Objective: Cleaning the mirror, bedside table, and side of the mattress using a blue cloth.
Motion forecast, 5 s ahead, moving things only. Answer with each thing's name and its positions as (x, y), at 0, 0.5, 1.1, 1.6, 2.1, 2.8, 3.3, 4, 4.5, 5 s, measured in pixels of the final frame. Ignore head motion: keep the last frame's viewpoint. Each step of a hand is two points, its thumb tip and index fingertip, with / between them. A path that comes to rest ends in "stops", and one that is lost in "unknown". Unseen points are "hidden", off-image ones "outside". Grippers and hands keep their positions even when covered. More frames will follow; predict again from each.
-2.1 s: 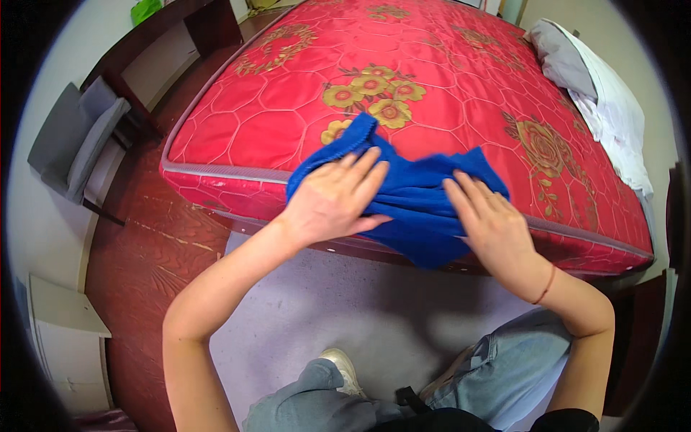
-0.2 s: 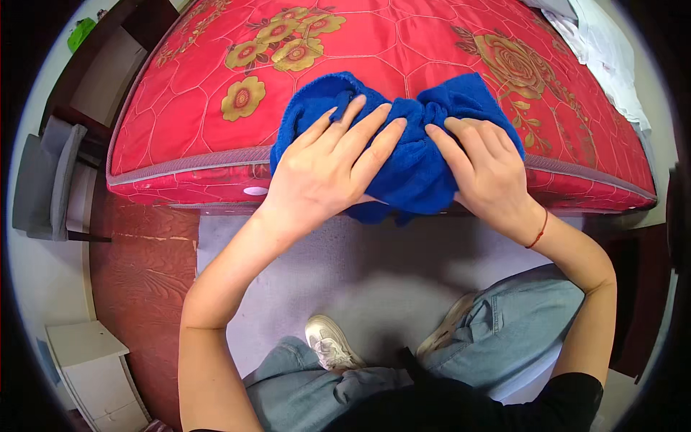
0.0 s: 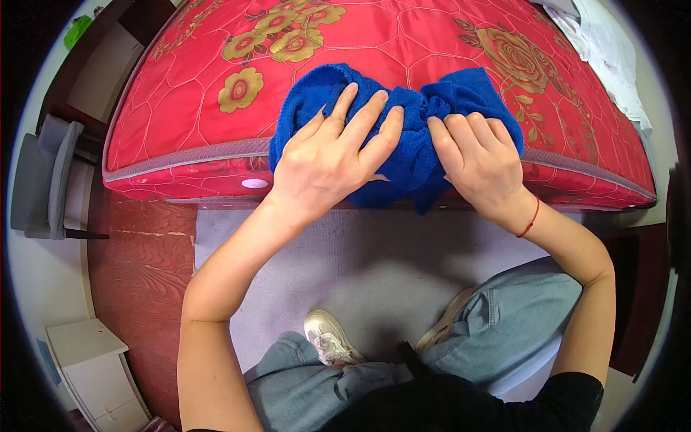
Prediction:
blue cloth: (405, 138) (401, 135) (400, 145) (399, 139) (401, 136) (402, 132) (401, 133) (397, 132) (393, 130) (320, 138)
left hand: (374, 157)/(396, 109) (369, 161)/(405, 112) (378, 139)/(403, 111) (382, 139)/(401, 110) (389, 147)/(400, 108) (385, 146)/(403, 113) (387, 144)/(405, 111) (388, 145)/(404, 109) (369, 170)/(402, 99) (284, 163)/(285, 107)
right hand: (446, 143)/(439, 122) (446, 149)/(438, 125) (450, 152)/(436, 125) (451, 153)/(437, 122) (445, 159)/(436, 122) (446, 165)/(437, 121) (444, 162)/(436, 119) (441, 163)/(437, 116) (447, 159)/(428, 111) (403, 148)/(362, 107)

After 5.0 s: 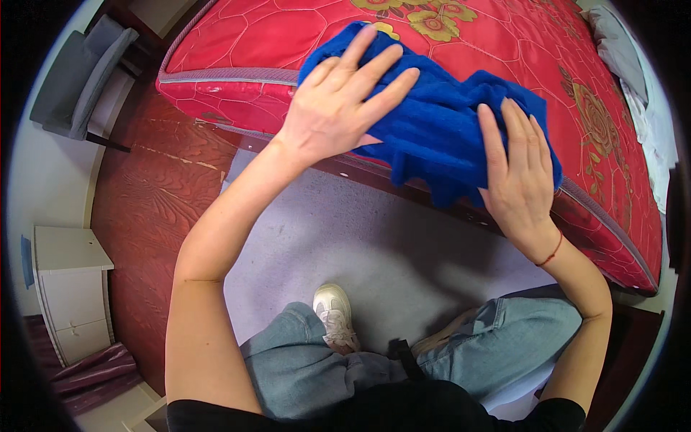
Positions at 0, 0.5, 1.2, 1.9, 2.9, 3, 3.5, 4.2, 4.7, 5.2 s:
blue cloth: (432, 117) (402, 122) (395, 148) (402, 196) (417, 204) (418, 203) (418, 205) (478, 197) (480, 211) (488, 213)
left hand: (380, 126)/(411, 74) (366, 149)/(370, 125) (368, 156)/(365, 134) (363, 205)/(378, 186) (376, 211)/(396, 196) (376, 211)/(395, 196) (377, 213)/(399, 198) (451, 195)/(476, 176) (451, 205)/(466, 195) (443, 208)/(469, 199)
right hand: (496, 156)/(485, 107) (449, 170)/(427, 137) (424, 189)/(402, 168) (417, 212)/(394, 186) (430, 218)/(417, 209) (431, 217)/(418, 208) (431, 220)/(419, 212) (501, 208)/(487, 187) (515, 234)/(510, 209) (519, 245)/(515, 226)

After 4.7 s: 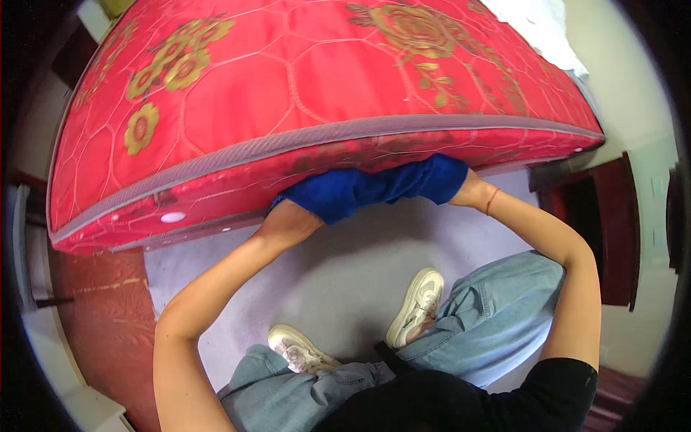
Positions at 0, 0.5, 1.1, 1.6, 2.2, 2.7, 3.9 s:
blue cloth: (373, 188) (386, 182) (374, 184) (408, 160) (450, 171) (363, 203) (98, 213)
left hand: (335, 201)/(345, 182) (335, 206)/(356, 182) (312, 206)/(321, 193) (368, 188)/(379, 168) (425, 184)/(432, 177) (296, 230)/(303, 214) (113, 230)/(93, 209)
right hand: (427, 186)/(408, 165) (440, 193)/(425, 177) (407, 201)/(411, 180) (428, 157)/(428, 144) (442, 171)/(458, 151) (370, 214)/(346, 195) (96, 222)/(80, 183)

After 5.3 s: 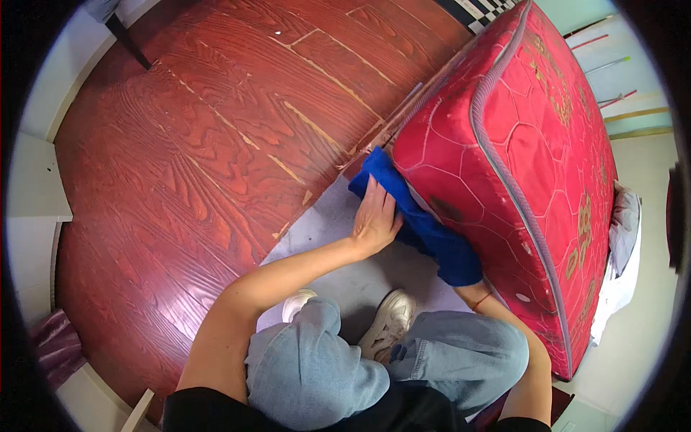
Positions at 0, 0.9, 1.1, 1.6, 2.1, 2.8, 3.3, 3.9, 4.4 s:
blue cloth: (421, 225) (447, 225) (447, 236) (451, 223) (484, 140) (463, 144) (377, 111) (392, 88) (392, 98)
left hand: (399, 214)/(396, 177) (398, 98)/(365, 42) (392, 123)/(405, 82) (365, 213)/(372, 170) (497, 50)/(489, 18) (455, 100)/(454, 87) (388, 89)/(388, 83) (417, 116)/(421, 106) (411, 73)/(422, 96)
right hand: (421, 250)/(411, 223) (428, 225)/(419, 214) (426, 235)/(415, 215) (479, 273)/(494, 244) (479, 223)/(506, 153) (520, 198)/(535, 179) (374, 168)/(374, 143) (376, 132)/(387, 111) (333, 161)/(371, 152)

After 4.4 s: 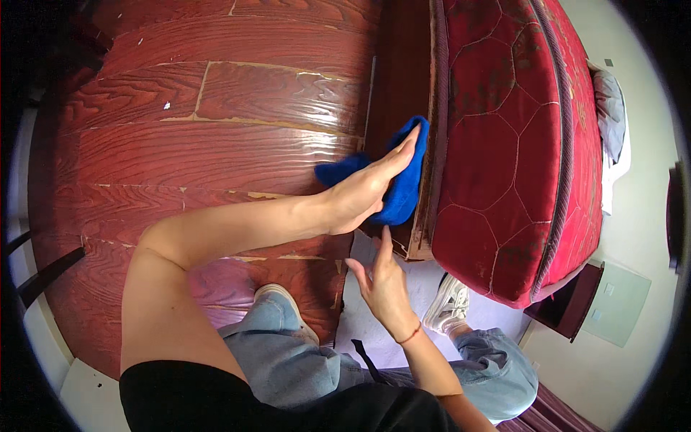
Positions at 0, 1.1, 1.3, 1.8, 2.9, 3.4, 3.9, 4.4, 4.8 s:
blue cloth: (391, 178) (373, 195) (369, 203) (393, 193) (380, 168) (386, 162) (490, 217) (485, 210) (537, 174)
left hand: (411, 147)/(414, 135) (391, 165)/(389, 131) (373, 169)/(360, 149) (418, 171)/(425, 140) (408, 129)/(400, 106) (418, 121)/(411, 90) (549, 191)/(582, 146) (546, 245)/(532, 137) (561, 84)/(530, 27)
right hand: (355, 259)/(385, 228) (395, 262)/(396, 244) (396, 260)/(394, 243) (409, 268)/(413, 247) (405, 234)/(403, 210) (399, 232)/(403, 211) (509, 321)/(515, 318) (567, 280)/(557, 283) (639, 158)/(630, 157)

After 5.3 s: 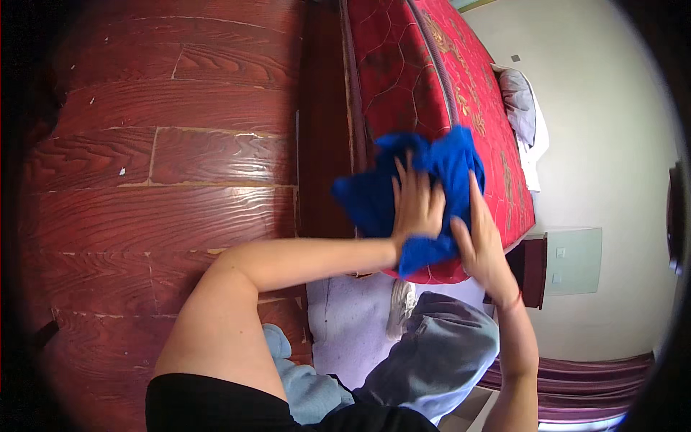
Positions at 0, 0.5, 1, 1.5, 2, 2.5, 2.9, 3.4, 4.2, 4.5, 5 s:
blue cloth: (421, 197) (418, 210) (422, 169) (432, 161) (416, 83) (444, 146) (412, 82) (413, 58) (422, 58) (423, 41) outside
left hand: (440, 201)/(429, 177) (444, 170)/(429, 135) (433, 153)/(410, 127) (458, 135)/(449, 91) (444, 68)/(436, 42) (465, 144)/(450, 108) (432, 51)/(426, 25) (420, 36)/(417, 13) (419, 48)/(411, 25) (414, 36)/(407, 17) outside
right hand: (453, 222)/(474, 176) (450, 196)/(466, 162) (441, 160)/(449, 125) (463, 175)/(479, 162) (441, 83)/(458, 77) (477, 151)/(469, 143) (438, 63)/(456, 69) (425, 48)/(447, 51) (423, 61)/(443, 64) (421, 45)/(438, 51) outside

